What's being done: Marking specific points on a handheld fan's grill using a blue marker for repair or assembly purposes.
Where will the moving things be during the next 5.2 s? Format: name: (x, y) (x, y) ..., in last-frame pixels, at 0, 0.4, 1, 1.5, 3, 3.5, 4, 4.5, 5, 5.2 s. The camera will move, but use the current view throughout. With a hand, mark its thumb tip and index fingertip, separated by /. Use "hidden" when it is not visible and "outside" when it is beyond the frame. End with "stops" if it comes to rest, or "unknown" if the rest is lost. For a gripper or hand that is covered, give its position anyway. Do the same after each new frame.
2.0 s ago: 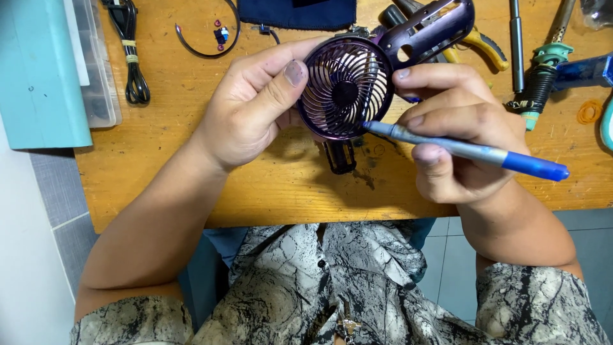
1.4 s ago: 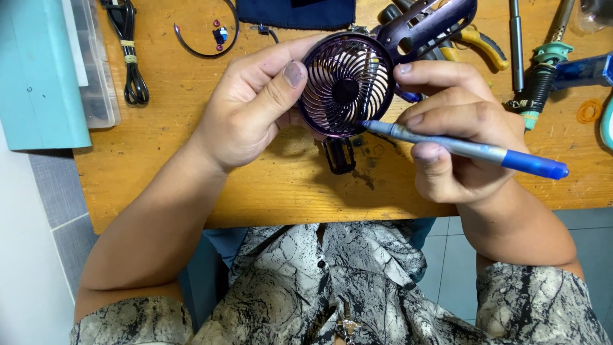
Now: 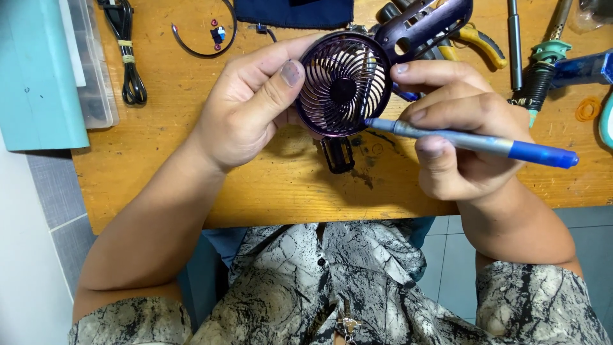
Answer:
dark purple fan grill housing with handle: (347, 86) (347, 88) (348, 92) (350, 94) (350, 95) stops
blue and silver marker: (472, 142) (469, 142) (472, 136) (471, 139) (505, 119) (476, 131) (468, 138) (467, 140) (475, 143) (476, 141)
left hand: (301, 68)/(337, 38) (301, 70)/(337, 39) (302, 73)/(339, 43) (304, 76)/(340, 46) (312, 85)/(346, 66) (312, 83)/(346, 59) (311, 84)/(346, 62) stops
right hand: (433, 139)/(421, 127) (427, 136)/(418, 123) (431, 131)/(424, 112) (431, 136)/(425, 119) (489, 118)/(467, 87) (439, 130)/(424, 104) (428, 133)/(418, 117) (429, 135)/(419, 116) (434, 137)/(422, 121) (436, 137)/(422, 118)

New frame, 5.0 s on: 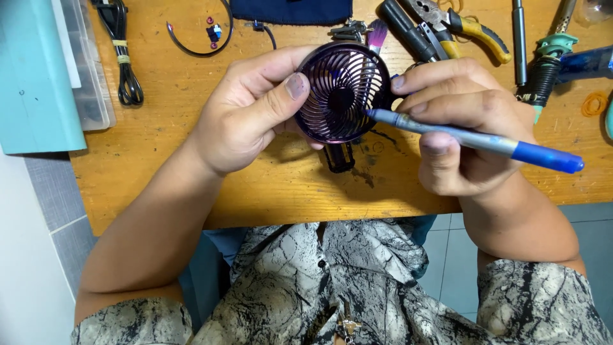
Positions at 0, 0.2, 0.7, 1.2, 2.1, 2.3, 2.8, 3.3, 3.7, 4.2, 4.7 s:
dark purple fan grill housing with handle: (345, 96) (342, 95) (342, 92) (342, 92) (344, 92) (343, 91) (341, 87) stops
blue and silver marker: (476, 140) (477, 137) (478, 140) (477, 140) (470, 130) (468, 133) (465, 144) (472, 136) (477, 139) (468, 142) (464, 140)
left hand: (304, 84)/(342, 55) (302, 84)/(341, 57) (300, 80)/(338, 49) (301, 78)/(340, 47) (304, 80)/(344, 50) (302, 78)/(341, 47) (298, 75)/(339, 43) stops
right hand: (434, 134)/(421, 117) (435, 134)/(421, 114) (436, 135)/(421, 117) (434, 135)/(418, 122) (428, 126)/(417, 110) (426, 128)/(413, 114) (420, 141)/(408, 124) (430, 132)/(417, 118) (434, 133)/(418, 118) (425, 138)/(413, 123) (421, 137)/(408, 122)

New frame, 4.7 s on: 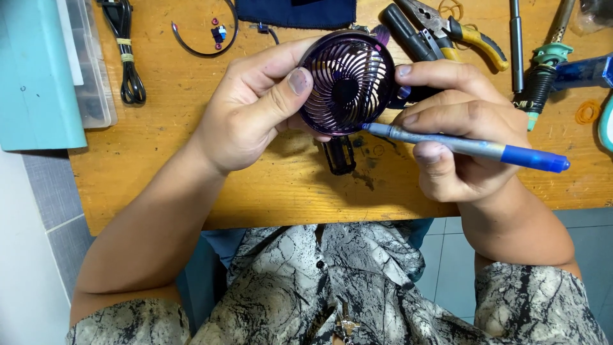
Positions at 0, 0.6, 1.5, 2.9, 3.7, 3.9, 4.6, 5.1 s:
right hand: (426, 142)/(412, 127) (424, 143)/(407, 126) (431, 139)/(416, 124) (433, 134)/(418, 111) (433, 137)/(420, 121) (432, 134)/(417, 118) (432, 140)/(416, 118) (428, 146)/(410, 129)

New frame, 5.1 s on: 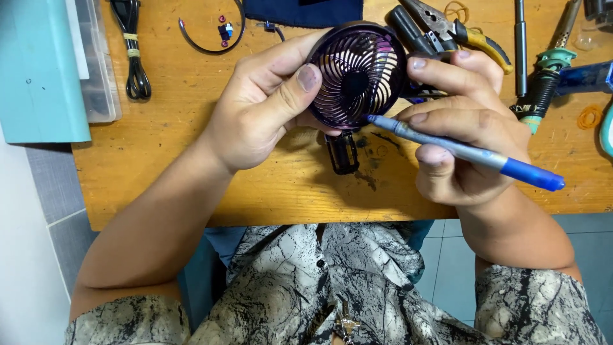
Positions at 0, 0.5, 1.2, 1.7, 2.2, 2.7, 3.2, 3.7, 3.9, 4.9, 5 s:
dark purple fan grill housing with handle: (358, 80) (359, 78) (359, 81) (359, 79) (358, 78) (358, 77) (361, 79) (363, 83) (365, 86) (354, 65) (354, 65)
blue and silver marker: (466, 150) (467, 149) (471, 146) (467, 151) (463, 150) (453, 155) (464, 151) (474, 144) (475, 141) (468, 154) (469, 152)
left hand: (315, 73)/(351, 37) (319, 74)/(350, 33) (319, 77)/(349, 42) (319, 76)/(349, 39) (318, 75)/(346, 38) (318, 74)/(347, 36) (321, 76)/(349, 39) (322, 79)/(351, 45) (324, 83)/(354, 47) (309, 69)/(331, 19) (311, 69)/(331, 19)
right hand: (434, 148)/(415, 130) (432, 148)/(413, 131) (434, 143)/(418, 126) (432, 149)/(415, 130) (431, 150)/(410, 127) (419, 156)/(404, 131) (425, 145)/(409, 129) (439, 140)/(425, 115) (440, 139)/(427, 114) (435, 152)/(422, 125) (435, 149)/(424, 122)

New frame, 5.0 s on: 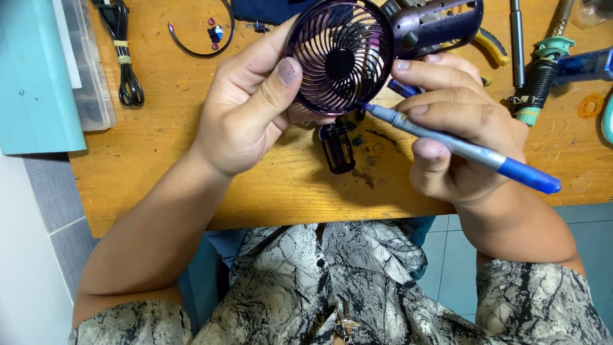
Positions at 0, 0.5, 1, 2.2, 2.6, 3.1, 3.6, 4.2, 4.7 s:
dark purple fan grill housing with handle: (344, 61) (344, 62) (345, 63) (343, 72) (342, 74) (342, 78) (342, 82) (342, 85) (341, 92)
blue and silver marker: (463, 148) (473, 144) (483, 140) (487, 135) (497, 126) (494, 134) (501, 131) stops
left hand: (299, 67)/(319, 15) (297, 67)/(320, 15) (298, 69)/(321, 15) (299, 71)/(331, 32) (297, 70)/(327, 30) (298, 71)/(331, 34) (299, 73)/(333, 37) (296, 71)/(336, 39) (295, 76)/(336, 42)
right hand: (427, 145)/(416, 117) (436, 141)/(426, 113) (450, 135)/(431, 108) (453, 131)/(440, 110) (459, 119)/(440, 100) (453, 128)/(424, 114) (462, 128)/(442, 105) stops

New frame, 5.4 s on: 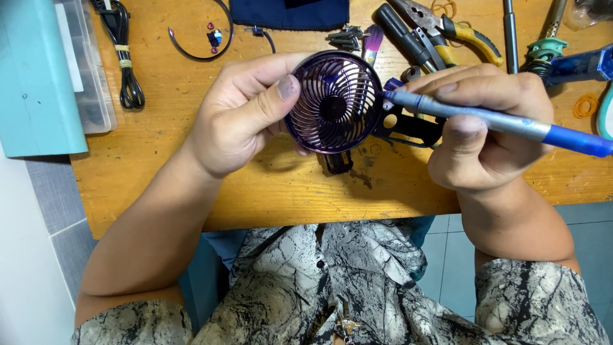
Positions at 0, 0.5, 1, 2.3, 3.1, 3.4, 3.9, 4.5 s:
dark purple fan grill housing with handle: (337, 105) (334, 112) (334, 120) (339, 123) (337, 90) (333, 91) (333, 91) (332, 97)
blue and silver marker: (498, 122) (496, 127) (494, 128) (428, 90) (488, 129) (488, 129) (477, 130) (484, 125)
left hand: (297, 86)/(336, 62) (298, 89)/(340, 75) (298, 92)/(340, 77) (310, 102)/(344, 109) (299, 74)/(322, 96) (297, 75)/(331, 75) (297, 74)/(331, 75) (297, 74)/(337, 59)
right hand: (462, 113)/(449, 90) (456, 119)/(438, 98) (451, 119)/(436, 102) (386, 102)/(401, 77) (436, 118)/(426, 103) (434, 117)/(425, 105) (422, 115)/(414, 108) (429, 111)/(425, 101)

